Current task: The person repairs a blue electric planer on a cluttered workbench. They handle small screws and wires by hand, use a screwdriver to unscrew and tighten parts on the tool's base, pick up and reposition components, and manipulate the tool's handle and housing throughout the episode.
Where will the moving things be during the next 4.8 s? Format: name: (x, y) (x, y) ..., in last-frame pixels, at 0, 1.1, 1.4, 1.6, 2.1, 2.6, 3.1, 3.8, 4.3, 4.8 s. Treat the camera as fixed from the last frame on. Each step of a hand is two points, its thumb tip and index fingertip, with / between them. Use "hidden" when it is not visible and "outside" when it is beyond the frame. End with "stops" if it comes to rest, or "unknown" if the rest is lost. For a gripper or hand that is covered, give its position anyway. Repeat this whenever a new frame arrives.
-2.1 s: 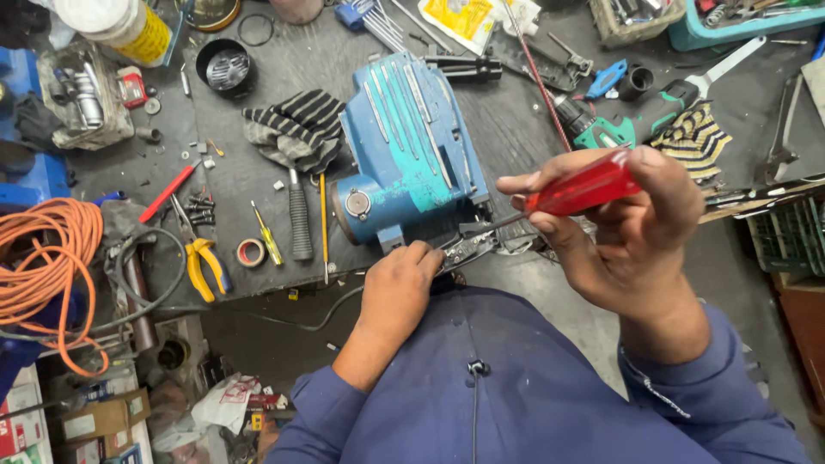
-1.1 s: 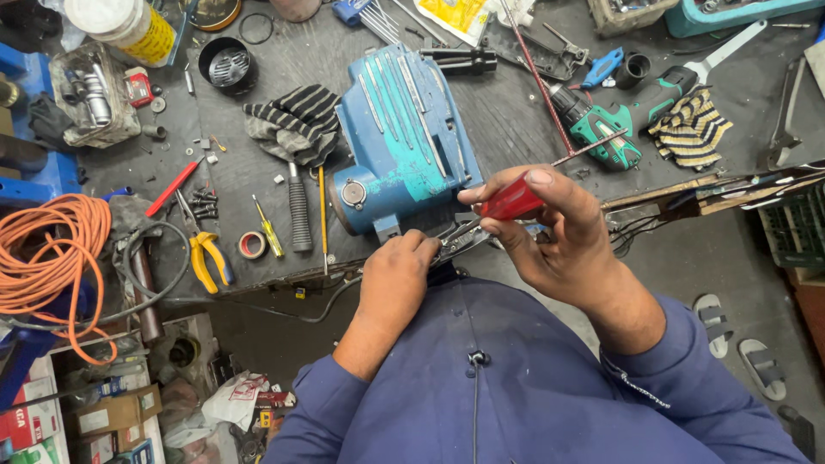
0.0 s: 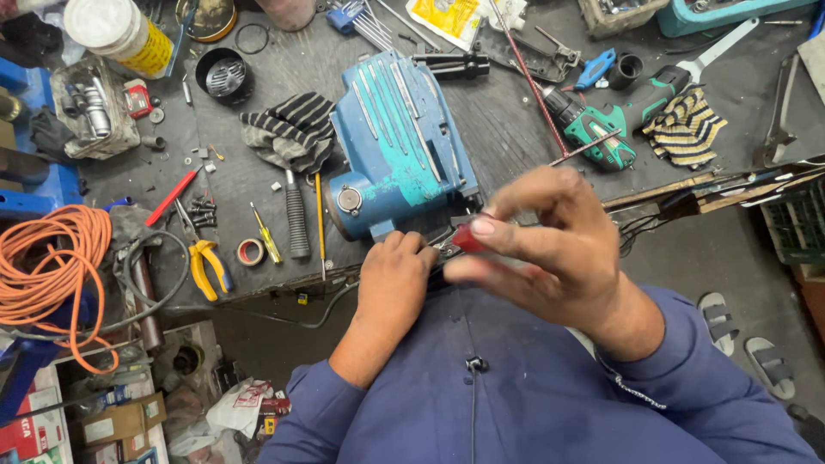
red-handled screwdriver: (464, 237) (462, 247) (465, 240) (460, 259) (458, 248) (459, 252) (475, 261) hidden hidden hidden
left hand: (425, 265)/(431, 259) (423, 264)/(433, 254) (424, 264)/(433, 254) (422, 262)/(433, 253) (423, 263)/(432, 254) (427, 264)/(436, 253) (426, 268)/(431, 256) (447, 291)/(444, 247) (423, 279)/(431, 256) (425, 272)/(438, 251)
right hand: (460, 265)/(471, 228) (459, 287)/(464, 255) (451, 274)/(458, 240) (463, 281)/(464, 255) (459, 293)/(457, 248) (468, 279)/(475, 257) (461, 311)/(474, 275) (473, 280)/(455, 304) (475, 264)/(479, 280) (468, 277)/(449, 271)

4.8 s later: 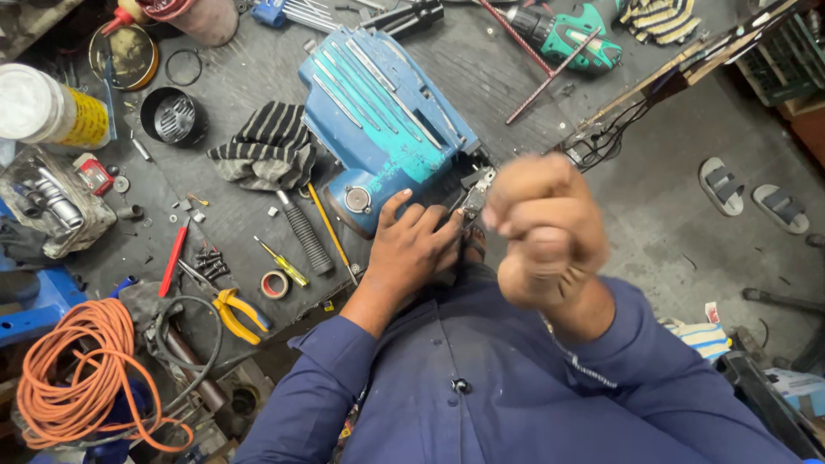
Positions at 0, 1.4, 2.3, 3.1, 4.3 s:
red-handled screwdriver: hidden (482, 223) (483, 216) (476, 225) (673, 144)
left hand: (452, 238)/(458, 213) (452, 243)/(460, 217) (452, 241)/(460, 216) (454, 240)/(461, 218) (470, 230)/(460, 209)
right hand: (543, 230)/(504, 230) (527, 180)/(531, 215) (538, 150)/(501, 185) (529, 182)/(526, 229) (733, 154)/(608, 124)

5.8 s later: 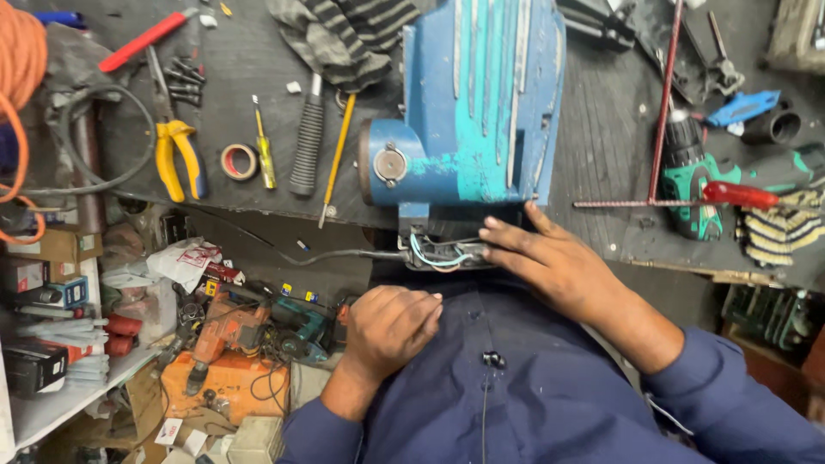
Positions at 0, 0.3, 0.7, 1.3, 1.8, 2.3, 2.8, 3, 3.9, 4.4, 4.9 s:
left hand: (440, 308)/(437, 299) (496, 284)/(508, 249) (491, 279)/(504, 233) (497, 238)/(500, 227) (488, 245)/(510, 229) (469, 278)/(475, 262) (430, 271)/(429, 252) (421, 266)/(419, 253) (427, 260)/(430, 249) (417, 267)/(425, 243) (415, 262)/(425, 241)
right hand: (516, 267)/(490, 255) (568, 229)/(581, 224) (547, 262)/(552, 237) (522, 267)/(523, 234) (518, 260)/(516, 227) (525, 261)/(546, 229) (491, 274)/(474, 253) (475, 278)/(475, 255) (461, 268)/(446, 251) (447, 277)/(447, 250) (443, 275)/(442, 252)

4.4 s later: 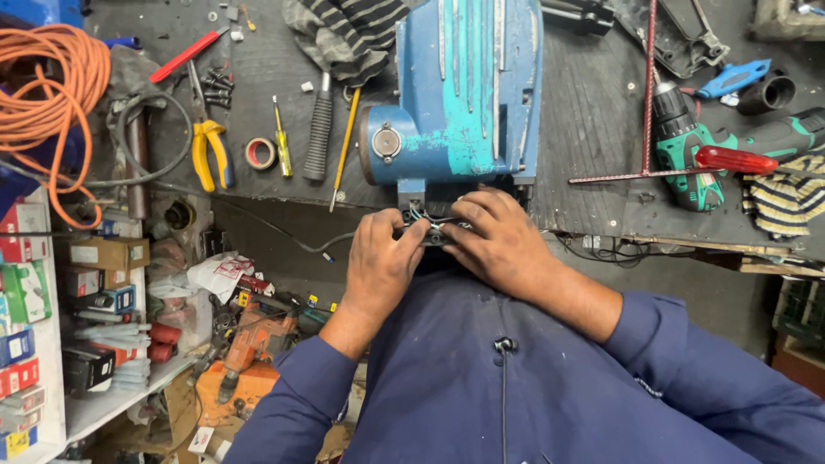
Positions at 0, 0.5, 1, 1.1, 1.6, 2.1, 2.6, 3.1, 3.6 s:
black power cord: (316, 250) (316, 250) (316, 250) (316, 250) (316, 250) (316, 250) (316, 250) (316, 250) (299, 238)
left hand: (421, 247)/(426, 220) (420, 242)/(427, 219) (423, 248)/(419, 219) (426, 251)/(415, 219) (443, 241)/(447, 224) (447, 236)/(423, 204) (445, 228)/(383, 188) (440, 230)/(386, 186) (370, 224)/(364, 214)
right hand: (448, 252)/(446, 225) (446, 252)/(442, 230) (448, 253)/(444, 225) (452, 256)/(448, 227) (456, 256)/(457, 233) (503, 266)/(509, 246) (482, 260)/(477, 218) (481, 247)/(475, 219) (478, 244)/(480, 201)

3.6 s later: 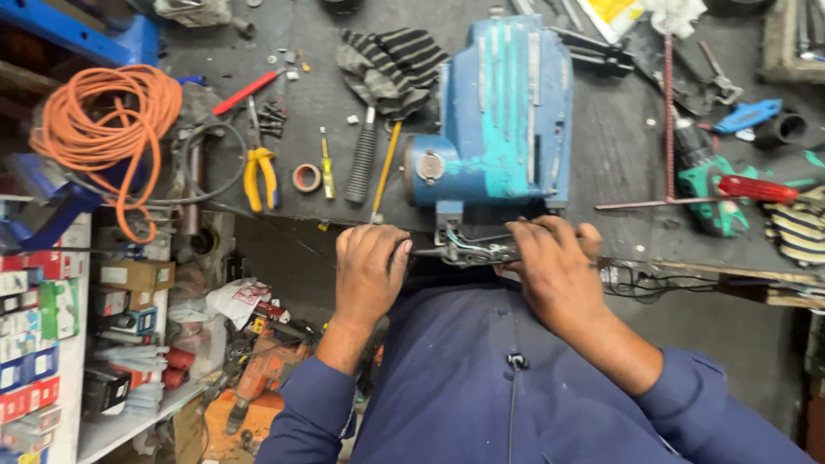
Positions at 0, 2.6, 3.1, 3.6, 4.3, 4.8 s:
black plastic handle cover: (683, 80) outside (525, 182) (486, 239) (549, 300) (498, 252)
red T-handle rod wrench: (669, 126) (669, 126) (669, 126) (690, 135) (673, 78) (673, 78)
black power cord: (338, 258) (355, 271) stops
left hand: (409, 245)/(403, 236) (570, 247)/(579, 224) (494, 193)/(530, 180) (457, 235)/(496, 233) (479, 339)/(482, 317) (432, 257)/(431, 237)
right hand: (510, 266)/(513, 225) outside (550, 260)/(558, 198) (599, 230)/(593, 201) (598, 276)/(608, 222) (566, 260)/(565, 234)

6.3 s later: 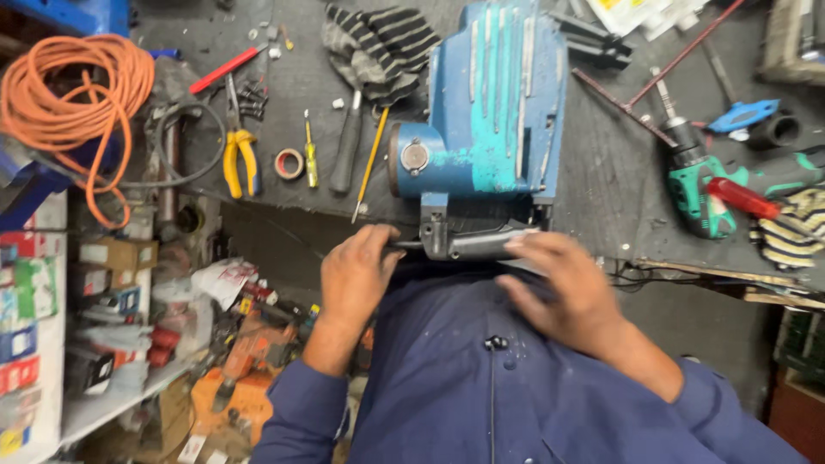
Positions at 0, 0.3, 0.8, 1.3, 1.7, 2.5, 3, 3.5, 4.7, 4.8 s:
black plastic handle cover: (480, 241) (474, 238) (479, 236) (479, 237) (477, 240) (477, 233) (481, 235) (482, 235) (480, 264) (474, 266)
black power cord: (327, 258) (315, 260) (297, 270) (311, 270) (311, 266) (309, 267) (315, 267) (316, 258) hidden hidden
left hand: (405, 257)/(395, 237) (413, 257)/(395, 248) (422, 250)/(412, 251) (418, 259)/(413, 238) (431, 247)/(426, 229) (420, 271)/(412, 233) (428, 269)/(411, 246) (421, 229)/(404, 232) (427, 263)/(410, 236) (422, 266)/(408, 240)
right hand: (503, 282)/(512, 242) (470, 270)/(466, 229) (477, 245)/(477, 240) (475, 245)/(478, 242) (464, 264)/(467, 231) (461, 242)/(470, 246) (464, 241)/(471, 245) (467, 246)/(473, 245) (533, 281)/(554, 271) (527, 294)/(548, 278)

